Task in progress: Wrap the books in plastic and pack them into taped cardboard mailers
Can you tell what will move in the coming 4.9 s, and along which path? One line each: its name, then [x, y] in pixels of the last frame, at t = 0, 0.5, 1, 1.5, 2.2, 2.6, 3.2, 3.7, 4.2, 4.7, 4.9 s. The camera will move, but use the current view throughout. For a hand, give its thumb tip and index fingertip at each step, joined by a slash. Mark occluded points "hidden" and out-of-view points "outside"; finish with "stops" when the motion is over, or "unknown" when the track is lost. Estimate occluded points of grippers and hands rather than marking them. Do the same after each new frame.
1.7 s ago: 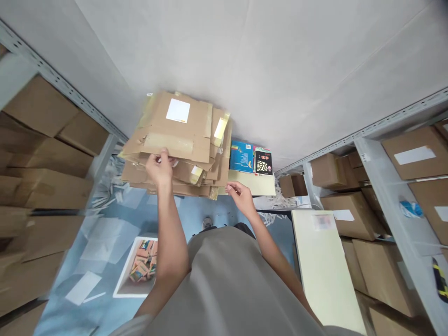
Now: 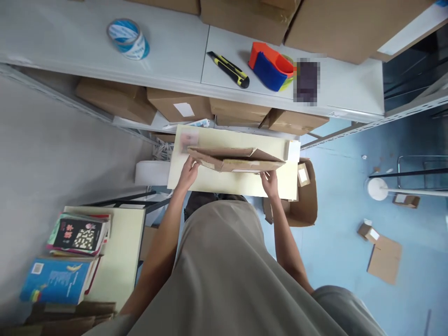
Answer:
brown cardboard mailer box with white label: [234, 160] [234, 162] [233, 164] [234, 165] [236, 164] [236, 163] [235, 164] [236, 164] [237, 166] [239, 168] [242, 163]
left hand: [201, 162]/[200, 160] [204, 162]/[208, 163] [212, 160]/[210, 158] [211, 160]/[208, 159] [214, 165]/[206, 141] [214, 161]/[214, 156] [209, 158]/[220, 160] [211, 158]/[224, 159] unknown
right hand: [261, 171]/[264, 167] [268, 164]/[261, 161] [262, 161]/[258, 160] [258, 163]/[256, 162] [262, 160]/[266, 154] [261, 163]/[258, 160] [263, 159]/[251, 158] [262, 157]/[246, 163] unknown

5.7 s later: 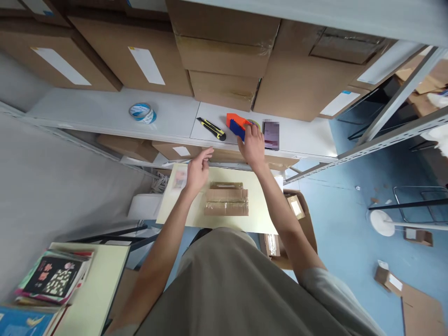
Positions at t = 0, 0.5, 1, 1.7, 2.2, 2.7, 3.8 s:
orange and blue tape dispenser: [240, 126] [238, 159] [225, 195] [224, 210] [221, 211] [232, 211] [234, 200]
left hand: [209, 159]/[214, 149] [220, 186]/[222, 178] [219, 208]/[218, 205] [212, 206]/[214, 199] [209, 201]/[208, 199] [200, 202]/[200, 204] [207, 200]/[205, 200]
right hand: [237, 136]/[240, 127] [231, 167]/[237, 164] [221, 201]/[223, 202] [224, 219]/[229, 212] [221, 221]/[226, 214] [227, 212]/[240, 212] [227, 205]/[238, 203]

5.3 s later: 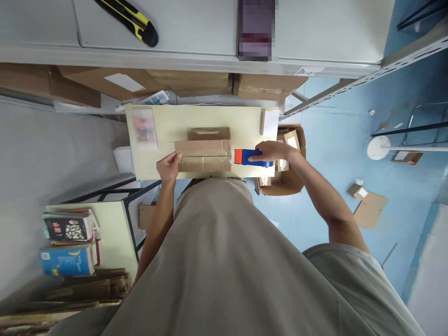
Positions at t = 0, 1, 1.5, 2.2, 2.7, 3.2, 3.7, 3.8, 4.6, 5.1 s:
brown cardboard mailer box with white label: [204, 154] [203, 157] [202, 160] [195, 162] [201, 153] [194, 147] [200, 147] [200, 147] [197, 152] [199, 141]
orange and blue tape dispenser: [252, 158] [250, 156] [221, 122] outside stops
right hand: [248, 162]/[259, 162] [242, 159]/[245, 159] [222, 139]/[230, 127] [186, 37]/outside [214, 156]/[232, 145] [216, 158]/[222, 147] [223, 155]/[228, 151] [224, 148]/[229, 143] [220, 152]/[225, 147] [204, 147]/[208, 125]

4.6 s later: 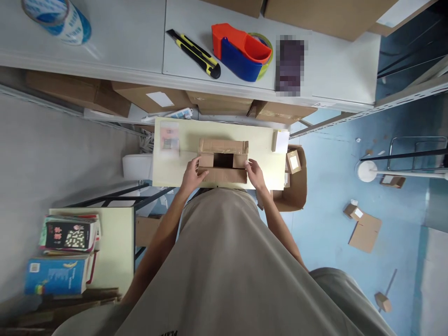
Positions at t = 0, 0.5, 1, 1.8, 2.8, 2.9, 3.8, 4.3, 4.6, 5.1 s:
brown cardboard mailer box with white label: [223, 161] [225, 152] stops
pink book in translucent plastic wrap: [169, 140] [169, 140] [169, 140] [168, 136] [155, 135] [169, 140] [227, 157] [221, 158] [222, 157] [227, 155]
left hand: [209, 171]/[204, 159] [216, 164]/[219, 143] [208, 160]/[207, 142] [171, 145]/[169, 141] [151, 147]/[149, 139] [162, 155]/[157, 146] [221, 163]/[229, 153] [215, 155]/[220, 156] [213, 160]/[221, 154] [222, 175]/[216, 153]
right hand: [247, 162]/[247, 159] [229, 158]/[235, 139] [255, 151]/[253, 140] [252, 156]/[253, 146] [219, 156]/[219, 149] [207, 157]/[207, 147] [238, 161]/[227, 151] [230, 156]/[224, 157] [234, 158]/[229, 156] [244, 141]/[244, 129]

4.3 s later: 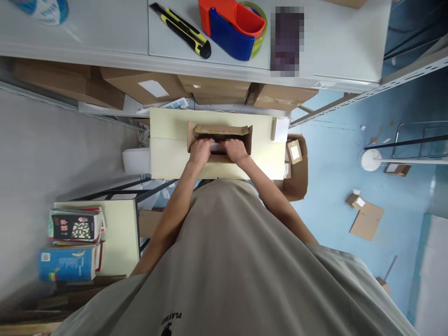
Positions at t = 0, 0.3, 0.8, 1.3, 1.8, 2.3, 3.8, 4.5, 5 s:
orange and blue tape dispenser: [232, 28] [232, 28] [232, 28] [232, 28] [232, 28] [232, 28] [207, 163] [198, 163] [205, 158]
left hand: [211, 145]/[217, 146] [210, 150]/[218, 144] [219, 165]/[212, 142] [205, 144]/[203, 135] [200, 143]/[205, 141] [208, 71]/[217, 34] [188, 158]/[189, 145] [176, 150]/[184, 149] [184, 147]/[187, 153]
right hand: [226, 146]/[221, 146] [231, 147]/[226, 146] [241, 129]/[241, 117] [244, 142]/[241, 140] [245, 146]/[242, 143] [235, 48]/[237, 25] [203, 174]/[212, 167] [199, 175]/[203, 163] [196, 161]/[212, 160]

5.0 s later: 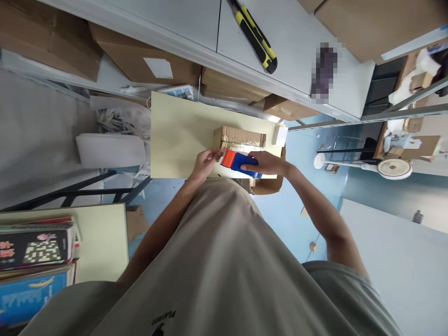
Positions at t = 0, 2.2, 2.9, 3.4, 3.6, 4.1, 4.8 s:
brown cardboard mailer box with white label: [240, 143] [245, 146] [246, 146] [259, 152] [257, 150] [222, 145] [222, 147]
orange and blue tape dispenser: [240, 163] [277, 151] [258, 153] [262, 145] [270, 144] [238, 157] [236, 181]
left hand: [223, 152]/[219, 156] [225, 138]/[222, 139] [225, 140]/[222, 140] unknown
right hand: [240, 168]/[248, 166] [284, 140]/[291, 146] [267, 158]/[269, 158] [274, 150]/[270, 153] [283, 153]/[274, 155] [245, 164]/[241, 166] [237, 193]/[238, 185]

